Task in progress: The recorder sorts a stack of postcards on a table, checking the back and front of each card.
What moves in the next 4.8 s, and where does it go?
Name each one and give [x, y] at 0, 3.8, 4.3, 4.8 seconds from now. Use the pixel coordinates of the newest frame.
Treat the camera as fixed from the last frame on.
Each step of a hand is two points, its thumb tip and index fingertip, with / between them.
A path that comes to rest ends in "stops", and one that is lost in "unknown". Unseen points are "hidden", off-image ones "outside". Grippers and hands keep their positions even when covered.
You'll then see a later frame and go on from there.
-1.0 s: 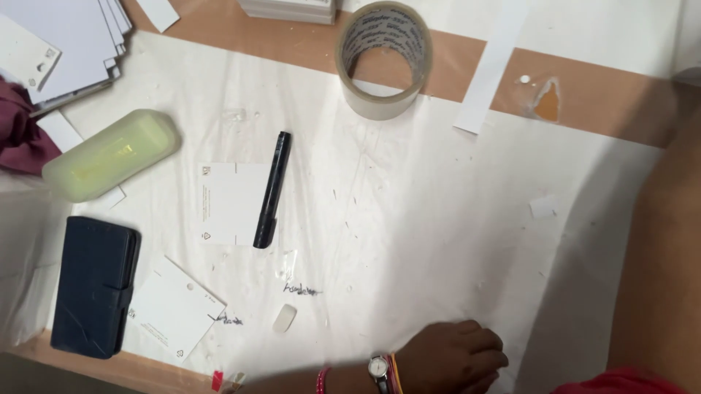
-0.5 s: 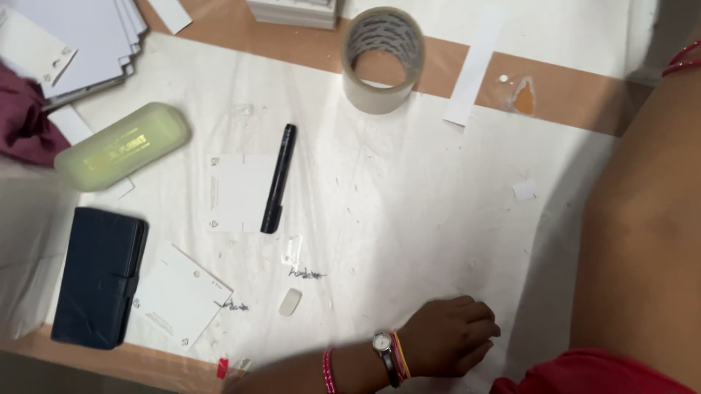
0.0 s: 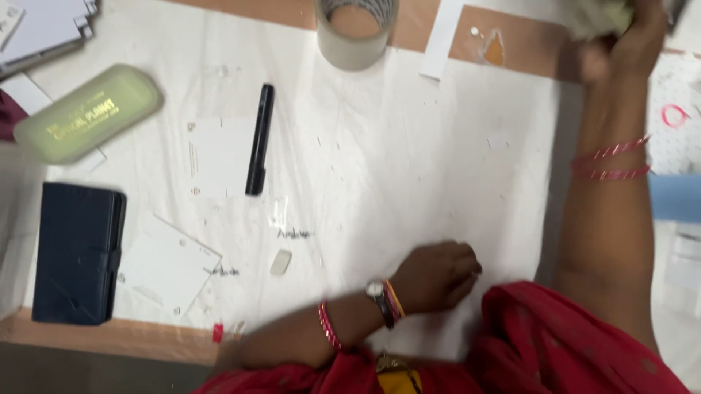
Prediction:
spread pile of picture postcards: [598, 17] [376, 172] stops
fanned stack of picture postcards: hidden hidden [464, 256] [428, 322]
left hand: [474, 280]/[474, 276] [491, 281]/[491, 279] [479, 393]/[475, 388] outside/[289, 392]
right hand: [628, 8]/[612, 2] [571, 32]/outside [426, 298]/[508, 266] outside

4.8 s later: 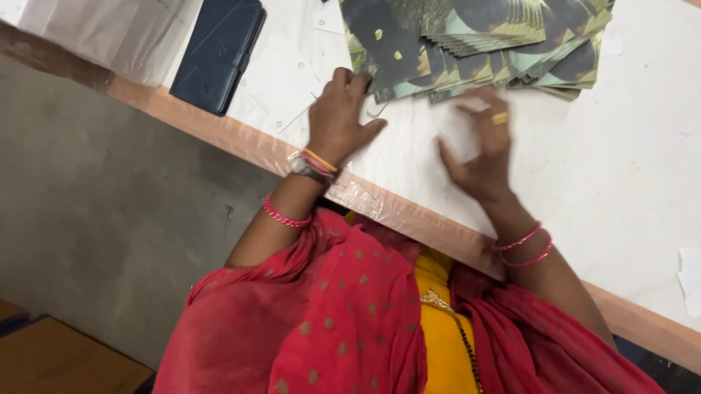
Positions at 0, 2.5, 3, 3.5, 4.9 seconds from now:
fanned stack of picture postcards: [484, 22] [484, 22] [484, 22] [484, 22] [578, 171]

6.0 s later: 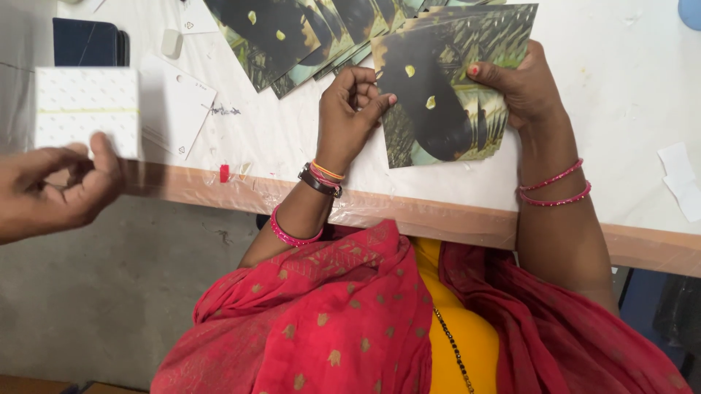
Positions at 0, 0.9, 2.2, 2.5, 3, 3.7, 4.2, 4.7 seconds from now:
fanned stack of picture postcards: [451, 85] [406, 50] [424, 74] [427, 70] [433, 61] [451, 69] [449, 58] [468, 61]
picture postcard: hidden hidden hidden hidden hidden [409, 54] [346, 41] [384, 53]
left hand: [393, 97]/[378, 79] [372, 85]/[378, 67] [386, 78]/[367, 43] [399, 85]/[355, 35] [424, 119]/[359, 36] [418, 118]/[357, 32] [334, 87]/[348, 35] [354, 79]/[347, 34]
right hand: [473, 68]/[468, 45] [457, 108]/[440, 62] [448, 87]/[424, 88] [447, 80]/[434, 65] [440, 77]/[434, 61] [434, 85]/[436, 61] [477, 76]/[478, 43] [477, 74]/[468, 46]

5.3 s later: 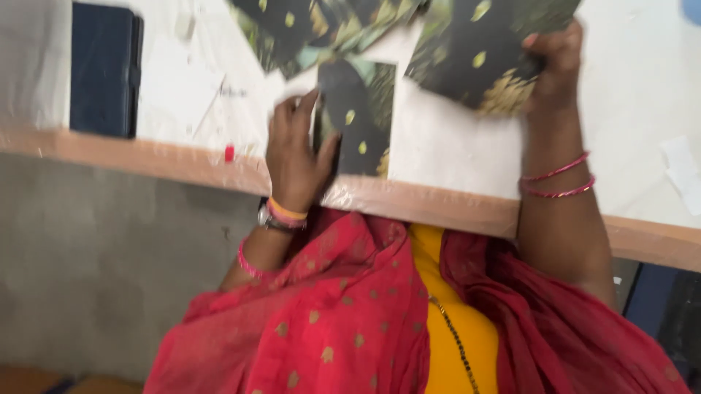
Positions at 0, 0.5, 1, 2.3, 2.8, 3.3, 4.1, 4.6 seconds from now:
fanned stack of picture postcards: [491, 53] [504, 49] [514, 45] [507, 39] [470, 49] [446, 55] [412, 76] [424, 73]
picture postcard: [356, 118] [361, 110] [355, 109] [378, 101] [380, 103] [320, 99] [308, 97] [308, 97]
left hand: [338, 132]/[313, 87] [406, 197]/[389, 116] [366, 125]/[346, 68] [377, 87]/[356, 19] [416, 158]/[397, 91] [368, 116]/[346, 76] [355, 115]/[337, 71] [354, 114]/[338, 76]
right hand: [541, 39]/[543, 20] [558, 23]/[558, 36] [574, 20]/[572, 33] [554, 17]/[552, 30] [516, 38]/[507, 21] [478, 68]/[472, 37] [438, 83]/[437, 60] [439, 80]/[438, 56]

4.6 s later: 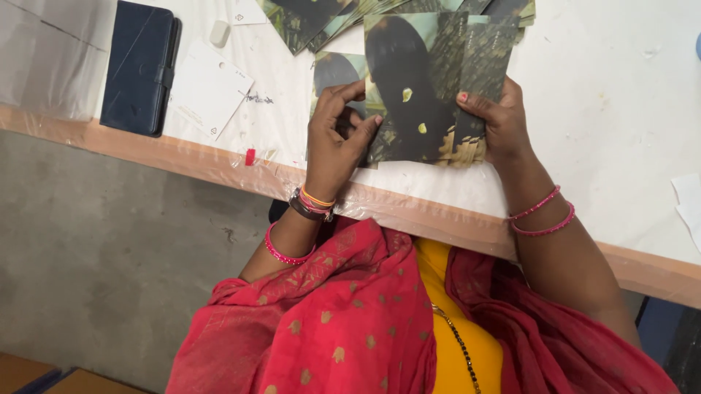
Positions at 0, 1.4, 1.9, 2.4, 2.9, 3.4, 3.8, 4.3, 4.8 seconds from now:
fanned stack of picture postcards: [447, 88] [540, 67] [510, 68] [461, 82] [450, 82] [459, 85] [488, 73] [501, 63] [529, 60]
picture postcard: [412, 88] [363, 116] [354, 105] [343, 109] [343, 109] [343, 109] [343, 109] [343, 109] hidden
picture postcard: hidden hidden hidden hidden hidden [415, 89] [396, 122] [342, 75] [354, 103]
left hand: [377, 121]/[366, 83] [319, 113]/[318, 112] [325, 112]/[311, 110] [375, 109]/[378, 78] [380, 125]/[371, 87] [375, 123]/[370, 115] [353, 127]/[354, 123] [322, 107]/[315, 102] [302, 115]/[298, 113]
right hand: [461, 96]/[462, 74] [589, 46]/[580, 55] [544, 55]/[541, 39] [479, 88]/[480, 67] [467, 89]/[468, 70] [466, 89]/[465, 71] [486, 74]/[486, 59] [531, 59]/[521, 53] [583, 45]/[558, 43]

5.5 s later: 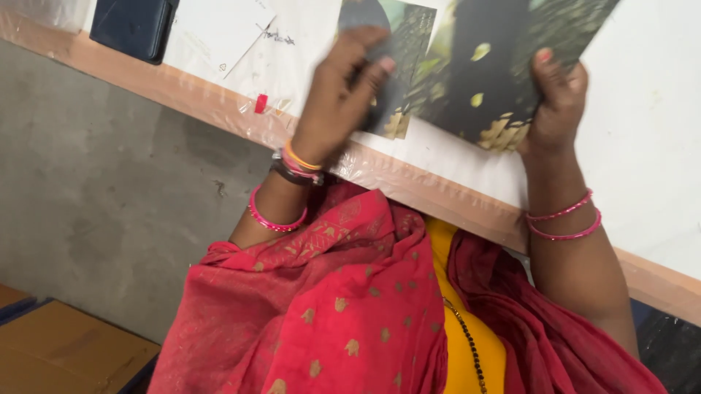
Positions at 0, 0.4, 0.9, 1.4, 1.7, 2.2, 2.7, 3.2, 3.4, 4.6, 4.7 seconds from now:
fanned stack of picture postcards: [506, 66] [607, 43] [604, 47] [598, 48] [594, 48] [595, 49] [576, 47] [534, 53] [527, 57] [572, 59] [597, 54]
picture postcard: [389, 68] [389, 68] [384, 77] [386, 56] [395, 102] [388, 113] [398, 71] stops
left hand: [382, 66]/[378, 34] [354, 70]/[340, 7] [386, 105]/outside [394, 21]/[379, 2] [400, 124]/[401, 114] [392, 155]/[401, 143] outside [488, 56]/outside [477, 73]/[456, 2] [437, 47]/outside [401, 23]/outside
right hand: [552, 54]/[540, 45] [688, 19]/[653, 9] [674, 24]/[642, 15] [671, 23]/[637, 25] [673, 26]/[640, 31] [679, 26]/[647, 36] [645, 25]/[626, 21] [554, 48]/[552, 40] [547, 54]/[540, 48] [603, 63]/[598, 52] [628, 58]/[617, 48]

